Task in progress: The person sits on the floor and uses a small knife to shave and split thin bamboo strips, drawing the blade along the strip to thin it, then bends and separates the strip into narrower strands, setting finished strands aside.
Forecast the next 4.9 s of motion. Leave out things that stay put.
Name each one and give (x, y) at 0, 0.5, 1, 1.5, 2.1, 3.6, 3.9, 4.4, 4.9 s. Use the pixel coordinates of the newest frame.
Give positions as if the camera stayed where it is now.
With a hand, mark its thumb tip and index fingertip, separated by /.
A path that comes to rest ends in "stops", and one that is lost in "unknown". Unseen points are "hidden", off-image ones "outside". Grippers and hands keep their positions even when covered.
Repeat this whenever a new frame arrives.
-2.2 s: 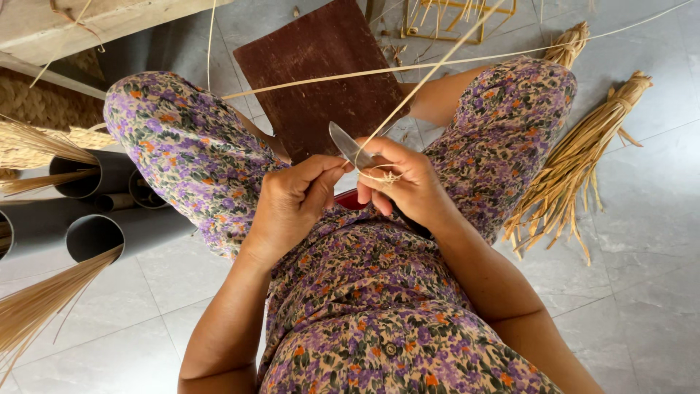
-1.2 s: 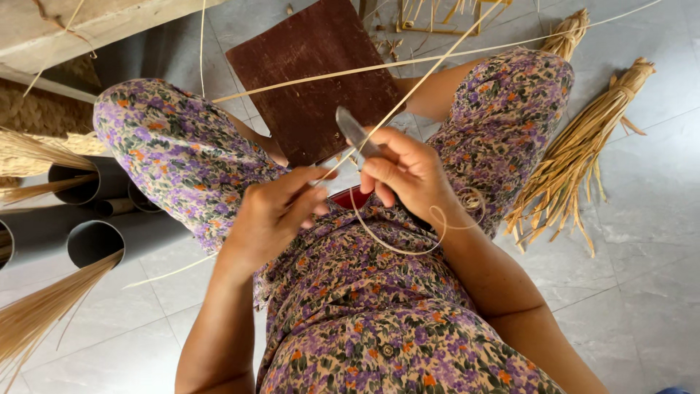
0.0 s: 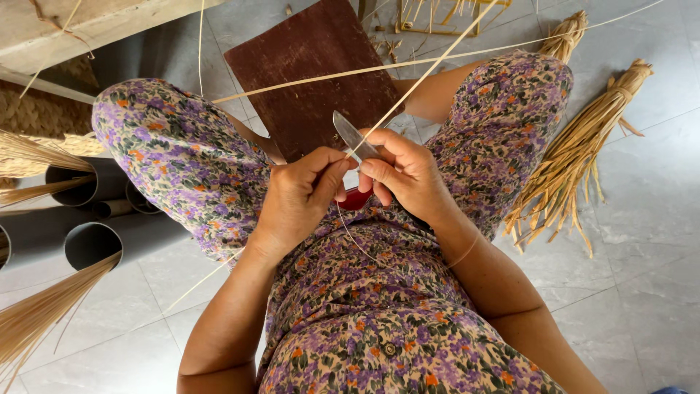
small knife with black handle: (372, 160) (408, 150) (453, 128) (391, 147) (423, 138) (476, 120) (471, 125) (480, 122) (540, 114)
long pale bamboo strip: (372, 132) (370, 143) (373, 149) (373, 138) (366, 146) (395, 140) (395, 144) (394, 149) (394, 155)
left hand: (347, 167)/(352, 162) (308, 201)/(318, 206) (274, 233)/(282, 229) (326, 198)/(325, 163) (311, 197)/(321, 196) (332, 188)/(340, 186) (323, 205)/(329, 200) (318, 212)/(325, 205) (288, 221)/(298, 215)
right hand: (366, 164)/(357, 136) (397, 138)/(388, 115) (444, 109)/(437, 88) (386, 147)/(377, 127) (411, 127)/(402, 106) (462, 100)/(456, 85) (460, 103)/(455, 87) (472, 98)/(466, 84) (546, 80)/(546, 67)

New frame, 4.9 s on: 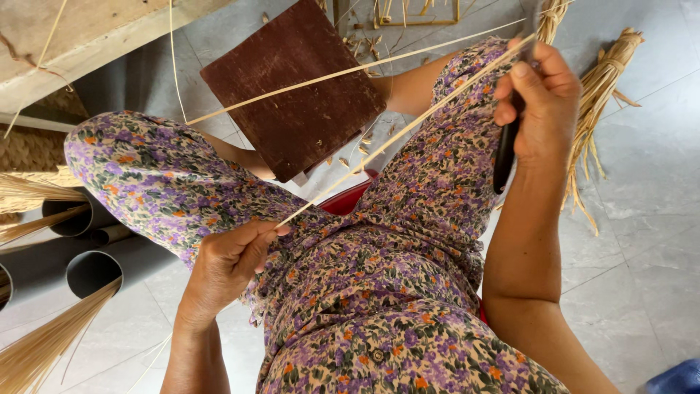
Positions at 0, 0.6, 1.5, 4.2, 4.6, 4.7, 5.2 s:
small knife with black handle: (517, 98) (416, 134) (520, 94) (623, 88) outside (696, 132) (380, 78)
long pale bamboo strip: (372, 156) (308, 133) (291, 91) (306, 22) outside (247, 12) (274, 57)
thin narrow bamboo strand: hidden (337, 37) (384, 158) (342, 209) stops
left hand: (272, 234)/(282, 227) (285, 183)/(295, 178) (282, 117)/(286, 114) (49, 2)/(64, 14) outside outside (184, 34)/(210, 31)
right hand: (519, 64)/(518, 50) (402, 112)/(388, 99) (525, 44)/(521, 52) (619, 57)/(609, 69) (678, 36)/(683, 40) (679, 25)/(671, 26) (392, 11)/(370, 14)

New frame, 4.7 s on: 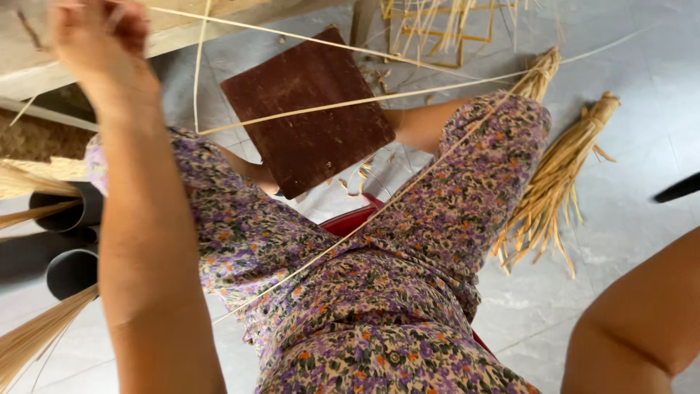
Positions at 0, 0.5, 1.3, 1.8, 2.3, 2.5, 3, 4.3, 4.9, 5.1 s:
small knife with black handle: (680, 188) (402, 109) (326, 156) (363, 152) (397, 74) (391, 73) (328, 79) (256, 88) (305, 43) outside
long pale bamboo strip: (284, 34) (309, 79) (293, 119) (291, 189) (281, 200) (258, 194) (205, 99) outside outside (252, 6)
left hand: outside (230, 47)/(253, 48) (266, 66)/(289, 66) (274, 71)/(297, 79) (307, 112)/(322, 123) (277, 95)/(293, 107) outside/(218, 13) (209, 6)/(231, 15) (224, 7)/(246, 19) (248, 19)/(269, 34)
right hand: (668, 97)/(660, 97) (423, 52)/(402, 52) (315, 153)/(306, 153) (334, 118)/(323, 115) (372, 29)/(358, 42) (373, 26)/(354, 40) (304, 80)/(310, 72) (237, 97)/(241, 112) (281, 36)/(269, 31) outside

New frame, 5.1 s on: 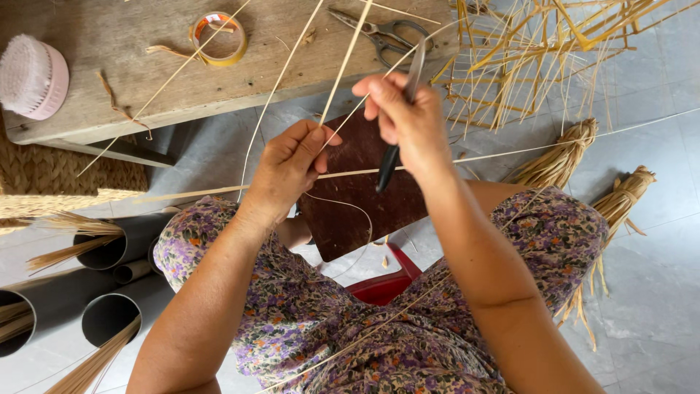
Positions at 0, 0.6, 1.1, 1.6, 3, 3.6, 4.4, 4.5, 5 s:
small knife with black handle: (401, 118) (422, 109) (363, 164) (370, 169) stops
metal scissors with dark handles: (378, 34) (378, 34) (378, 34) (382, 39) (446, 62) (391, 60) stops
long pale bamboo strip: (324, 120) (276, 133) (274, 149) (280, 143) (285, 161) (236, 168) (265, 143) (266, 152) (330, 167)
left hand: (319, 133)/(335, 143) (278, 116)/(299, 128) (270, 113)/(291, 125) (282, 117)/(303, 125) (292, 133)/(310, 142) (168, 62)/(191, 50) (114, 76)/(134, 80) (118, 75)/(136, 78) (123, 74)/(81, 64)
right hand: (377, 84)/(362, 87) (391, 62)/(385, 69) (339, 152)/(339, 132) (403, 58)/(402, 26) (437, 73)/(427, 65) (373, 76)/(370, 65) (364, 190)/(358, 191) (357, 206)/(352, 207) (390, 197)/(388, 213)

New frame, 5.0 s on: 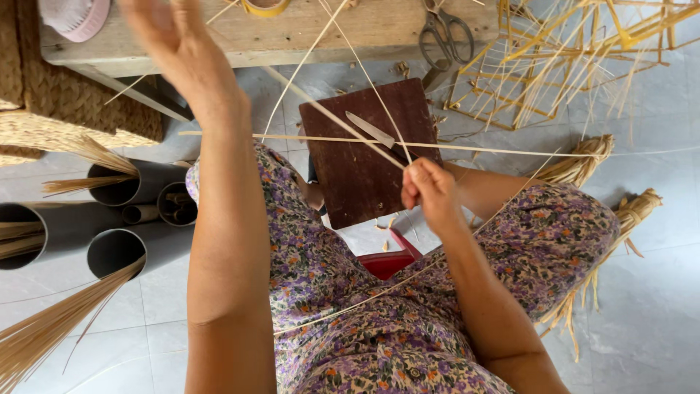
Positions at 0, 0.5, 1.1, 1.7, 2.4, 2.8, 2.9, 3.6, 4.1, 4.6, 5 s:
long pale bamboo strip: (355, 131) (351, 101) (335, 125) (361, 103) (349, 75) (345, 79) (347, 73) (387, 80) (343, 97) (371, 102) (371, 70)
left hand: outside (431, 145)/(441, 117) (424, 125)/(427, 107) (405, 100)/(405, 87) (262, 9)/(281, 7) (246, 14)/(267, 9) (246, 14)/(269, 6) (247, 9)/outside (417, 111)/(428, 89) (411, 86)/(410, 80) (391, 59)/(402, 47)
right hand: (411, 169)/(406, 185) (448, 134)/(442, 152) (442, 111)/(443, 112) (463, 77)/(462, 88) (402, 133)/(395, 143) (392, 134)/(383, 147) (391, 133)/(382, 146) (446, 114)/(437, 127) (444, 90)/(440, 110) (476, 60)/(454, 64) (434, 40)/(440, 12)

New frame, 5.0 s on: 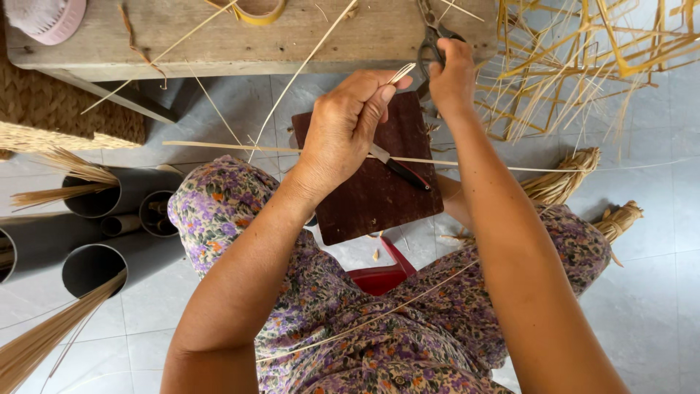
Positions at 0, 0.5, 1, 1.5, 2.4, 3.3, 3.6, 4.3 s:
metal scissors with dark handles: (435, 33) (453, 60) (430, 183) (429, 182) (442, 150) (425, 46) (412, 19) (412, 19)
long pale bamboo strip: (372, 96) (374, 72) (389, 87) (381, 90) (408, 114) (392, 74) (391, 82) (453, 119)
left hand: (394, 87)/(406, 74) (382, 73)/(394, 70) (389, 96)/(407, 82) (377, 95)/(386, 82) (402, 121)/(400, 112) (392, 87)/(409, 73) (424, 65)/(421, 49) (436, 130)/(434, 125)
right hand: (433, 55)/(441, 27) (450, 83)/(459, 49) (465, 219)/(406, 174) (466, 218)/(404, 178) (483, 181)/(417, 148) (410, 31)/(423, 18) (407, 5)/outside (536, 106)/(522, 105)

